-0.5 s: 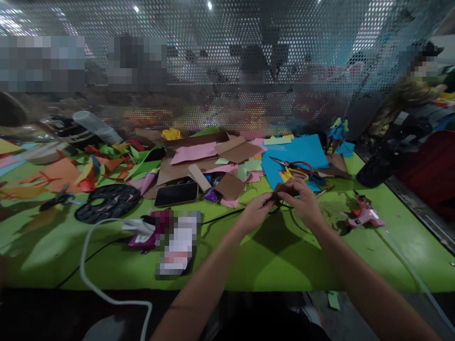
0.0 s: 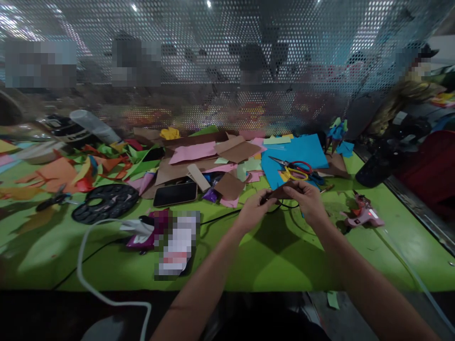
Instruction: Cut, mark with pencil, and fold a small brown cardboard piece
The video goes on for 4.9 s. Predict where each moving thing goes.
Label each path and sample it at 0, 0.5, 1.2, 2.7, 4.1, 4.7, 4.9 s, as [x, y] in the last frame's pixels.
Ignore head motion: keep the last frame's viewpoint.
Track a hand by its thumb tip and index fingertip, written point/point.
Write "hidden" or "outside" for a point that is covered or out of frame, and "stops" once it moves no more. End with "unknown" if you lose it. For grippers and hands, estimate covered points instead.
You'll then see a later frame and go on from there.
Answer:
left hand: [276, 199]/[276, 198] [277, 197]/[278, 199] [277, 196]/[277, 203] [274, 196]/[276, 201] [265, 190]/[260, 203] [274, 193]/[280, 195] [278, 197]/[273, 200]
right hand: [283, 188]/[285, 189] [284, 188]/[286, 188] [284, 187]/[285, 189] [283, 189]/[286, 191] [293, 181]/[296, 187] [294, 196]/[292, 192] [292, 186]/[288, 177]

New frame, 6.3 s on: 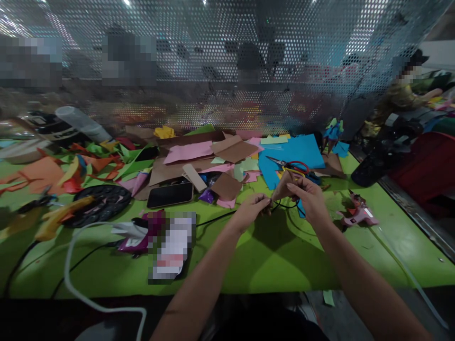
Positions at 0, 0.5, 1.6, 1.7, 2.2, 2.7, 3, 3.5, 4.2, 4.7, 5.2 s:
small brown cardboard piece: [282, 188] [278, 190] [276, 193] [276, 194] [260, 187] [256, 184] [249, 182] stops
scissors with yellow and red handles: [290, 167] [290, 167] [290, 167] [290, 167] [284, 167] [297, 160] [292, 170] [271, 194] stops
left hand: [273, 199]/[270, 208] [277, 200]/[270, 207] [273, 198]/[269, 207] [273, 198]/[269, 205] [258, 185]/[256, 190] [253, 180]/[252, 185] [246, 179]/[246, 184] [242, 177]/[243, 181] stops
right hand: [288, 184]/[295, 191] [282, 188]/[290, 194] [282, 189]/[285, 190] [274, 197]/[282, 198] [291, 172]/[292, 168] [289, 162]/[292, 151] [286, 167]/[288, 158] [273, 204]/[268, 195] stops

